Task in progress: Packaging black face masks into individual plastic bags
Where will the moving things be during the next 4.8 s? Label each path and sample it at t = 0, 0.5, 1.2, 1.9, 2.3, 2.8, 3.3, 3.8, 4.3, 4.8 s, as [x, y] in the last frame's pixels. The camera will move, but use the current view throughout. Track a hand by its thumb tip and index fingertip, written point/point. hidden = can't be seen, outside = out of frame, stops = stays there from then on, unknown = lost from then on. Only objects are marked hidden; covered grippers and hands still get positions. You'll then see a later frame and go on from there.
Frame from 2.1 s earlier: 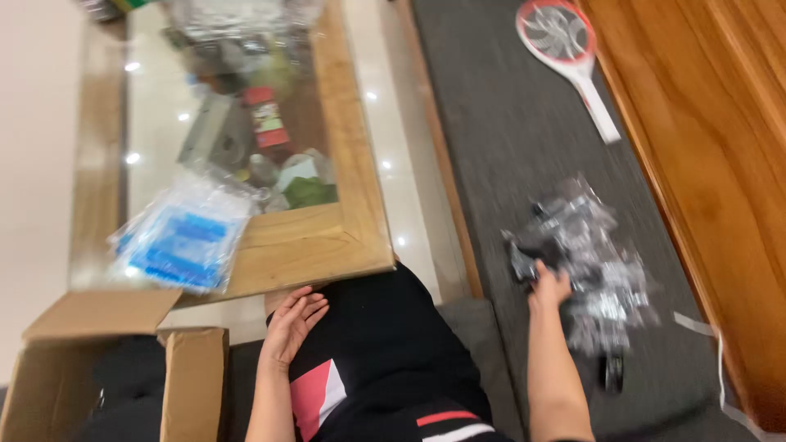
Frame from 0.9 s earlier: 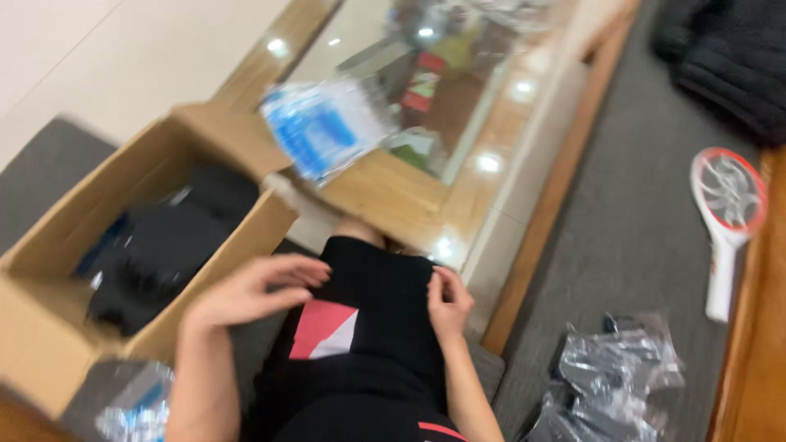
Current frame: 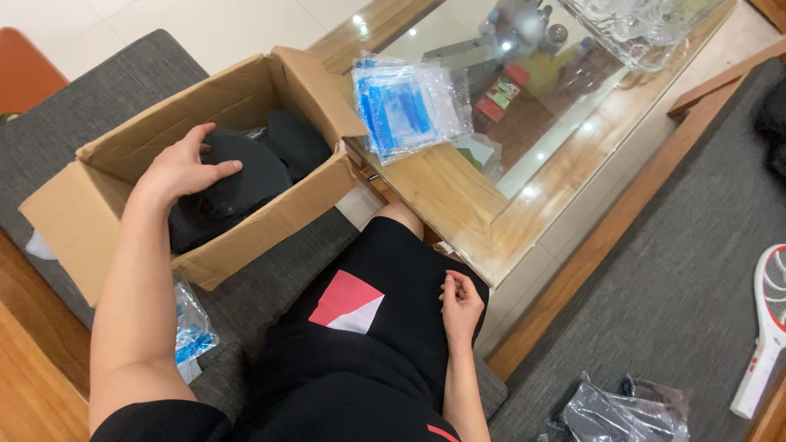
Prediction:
stack of black face masks: [243, 169] [240, 174] [183, 130] [475, 227] [473, 227] [503, 220] [442, 223] [439, 221] stops
left hand: [237, 165]/[213, 127] [251, 164]/[218, 131] [183, 113]/[150, 94] [479, 248]/[499, 213] [468, 239]/[494, 215] [467, 243]/[467, 223] [457, 236]/[452, 220] [458, 235]/[448, 216] [457, 236]/[451, 218] [445, 237]/[440, 220]
right hand: [449, 278]/[446, 274] [451, 279]/[446, 276] [450, 282]/[446, 277] [489, 251]/[509, 223] [481, 250]/[499, 227] [500, 239]/[518, 235] [461, 245]/[488, 232] [471, 250]/[493, 233] [474, 250]/[480, 234] [462, 251]/[461, 241]

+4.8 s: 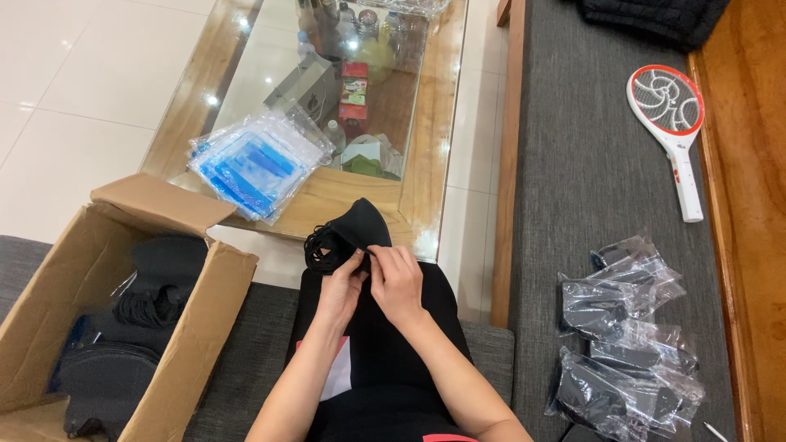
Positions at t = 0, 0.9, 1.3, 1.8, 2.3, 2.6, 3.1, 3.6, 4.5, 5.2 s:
stack of black face masks: [346, 238] [331, 252] [330, 253] [327, 253] [335, 245] [332, 249] [331, 246] [332, 245] [330, 246] [336, 250]
black face mask: [366, 225] [384, 212] [375, 212] [403, 206] [407, 210] [407, 210] [407, 210] hidden hidden hidden
black face mask: hidden hidden hidden hidden hidden hidden [349, 232] [408, 208] stops
left hand: [362, 249]/[351, 237] [343, 261]/[333, 244] [341, 262]/[330, 245] [338, 262]/[329, 246] [348, 250]/[337, 235] [354, 252]/[340, 239] [346, 257]/[337, 250] [344, 255]/[334, 240] [342, 256]/[332, 238] [357, 261]/[346, 247]
right hand: [373, 255]/[367, 248] [403, 231]/[411, 211] [397, 237]/[405, 215] [400, 235]/[408, 212] [390, 235]/[391, 213] [354, 235]/[353, 211] [354, 264]/[348, 256] [418, 229]/[421, 227] [419, 227]/[431, 212] [356, 253]/[365, 217]

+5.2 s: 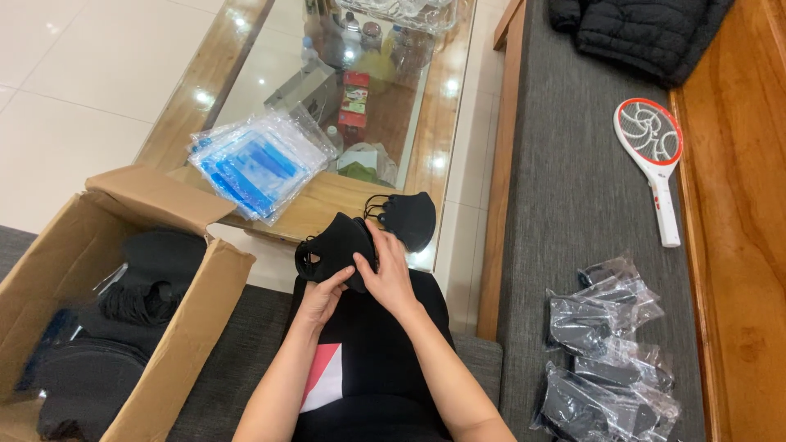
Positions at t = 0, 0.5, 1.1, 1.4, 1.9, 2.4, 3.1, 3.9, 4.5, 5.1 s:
black face mask: hidden hidden [346, 238] [379, 228] [413, 218] [408, 216] [411, 218] [411, 218] hidden hidden
black face mask: hidden hidden hidden hidden hidden hidden hidden [349, 237] [408, 213] [394, 210]
right hand: [356, 256]/[367, 220] [352, 239]/[352, 236] [359, 265]/[352, 260] [393, 246]/[397, 243] [422, 237]/[436, 229] [417, 239]/[429, 227] [358, 263]/[372, 231] [356, 265]/[351, 259] [415, 233]/[415, 233] [406, 229]/[415, 218]

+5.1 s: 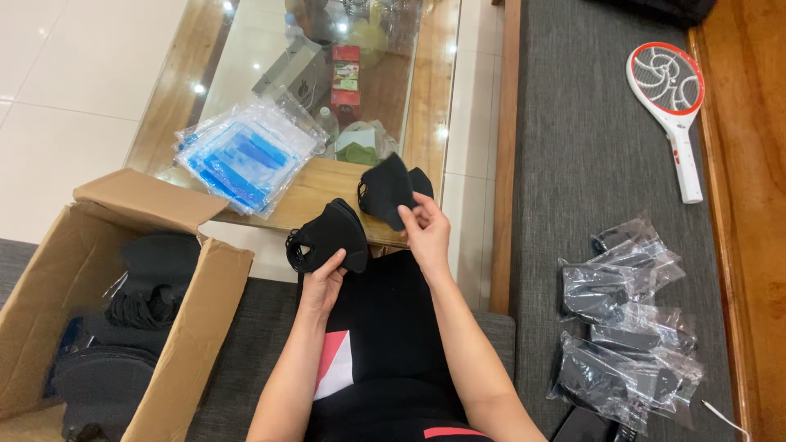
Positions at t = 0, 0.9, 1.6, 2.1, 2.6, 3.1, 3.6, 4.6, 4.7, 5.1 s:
stack of black face masks: [329, 239] [330, 240] [335, 238] [341, 239] [322, 240] [298, 216] [298, 223] [329, 218] [332, 218] [342, 214]
black face mask: [388, 190] [408, 197] [404, 194] [404, 194] [404, 194] [404, 194] hidden hidden hidden hidden
black face mask: hidden hidden hidden hidden hidden [319, 204] [399, 188] [402, 184] [401, 185] [410, 179]
left hand: [342, 251]/[330, 233] [342, 251]/[331, 234] [349, 241]/[341, 230] [367, 244]/[350, 234] [345, 251]/[337, 236] [333, 234]/[319, 226] [320, 221]/[306, 224] [346, 228]/[331, 209] [348, 227]/[335, 208] [358, 224]/[349, 207]
right hand: [402, 209]/[410, 196] [420, 213]/[432, 200] [404, 213]/[414, 204] [365, 228]/[375, 192] [348, 219]/[350, 218] [335, 228]/[325, 219] [407, 207]/[407, 204] [394, 212]/[400, 185] [396, 209]/[400, 187] [366, 212]/[377, 179]

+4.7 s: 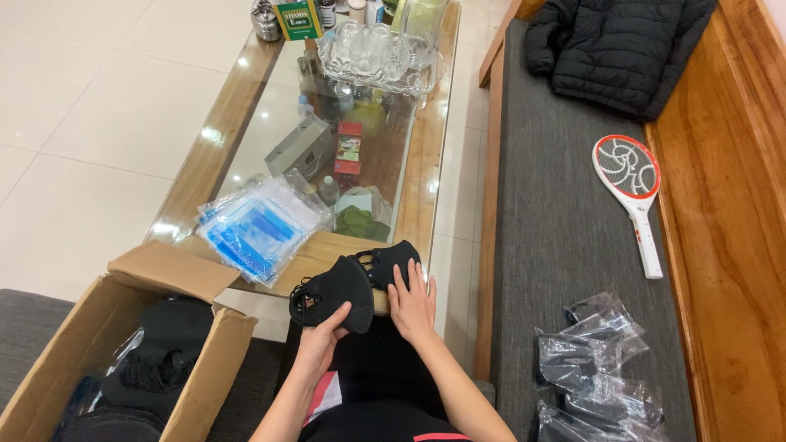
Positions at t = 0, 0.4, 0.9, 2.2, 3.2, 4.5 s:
stack of black face masks: [334, 297] [344, 296] [344, 306] [314, 299] [319, 300] [340, 310]
black face mask: hidden hidden hidden [373, 267] [395, 264] [394, 264]
left hand: [348, 307]/[337, 287] [357, 307]/[350, 289] [361, 319]/[356, 304] [332, 303]/[324, 300] [339, 304]/[326, 302] [358, 320]/[351, 304]
right hand: [390, 287]/[394, 265] [364, 296]/[375, 265] [369, 292]/[369, 268] [388, 285]/[394, 282] [399, 285]/[417, 269] [369, 290]/[368, 267]

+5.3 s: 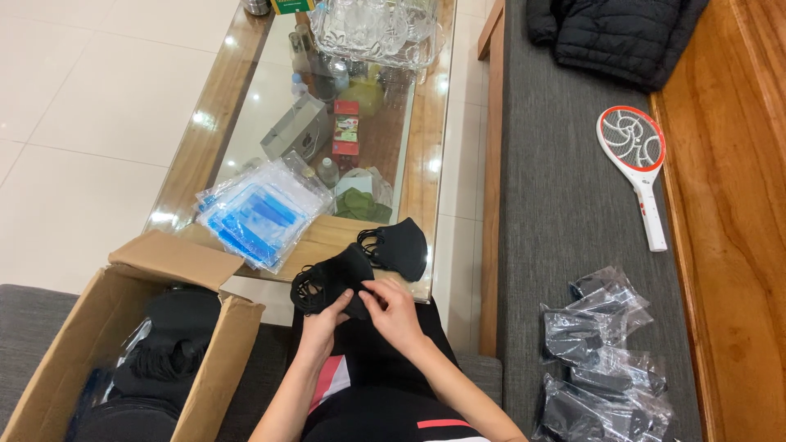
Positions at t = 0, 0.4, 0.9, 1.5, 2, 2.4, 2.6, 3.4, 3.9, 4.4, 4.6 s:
stack of black face masks: [333, 281] [333, 280] [311, 284] [317, 282] [325, 281] [344, 285] [350, 288] [352, 294] [336, 285] stops
black face mask: [350, 268] [350, 266] [397, 239] [403, 245] stops
left hand: [356, 285]/[342, 281] [359, 287]/[346, 282] [331, 286]/[320, 284] [337, 285]/[328, 286] [341, 293]/[330, 275] [360, 297]/[356, 280] [365, 298]/[361, 281] [371, 307]/[364, 294] [355, 295]/[345, 285] [364, 292]/[347, 278] [363, 293]/[349, 282]
right hand: [362, 292]/[361, 284] [366, 290]/[363, 283] [404, 262]/[406, 259] [413, 262]/[424, 251] [413, 260]/[421, 245] [376, 276]/[385, 247] [374, 281]/[380, 252] [382, 274]/[377, 268] [363, 293]/[364, 286] [373, 286]/[372, 278] [370, 286]/[371, 278]

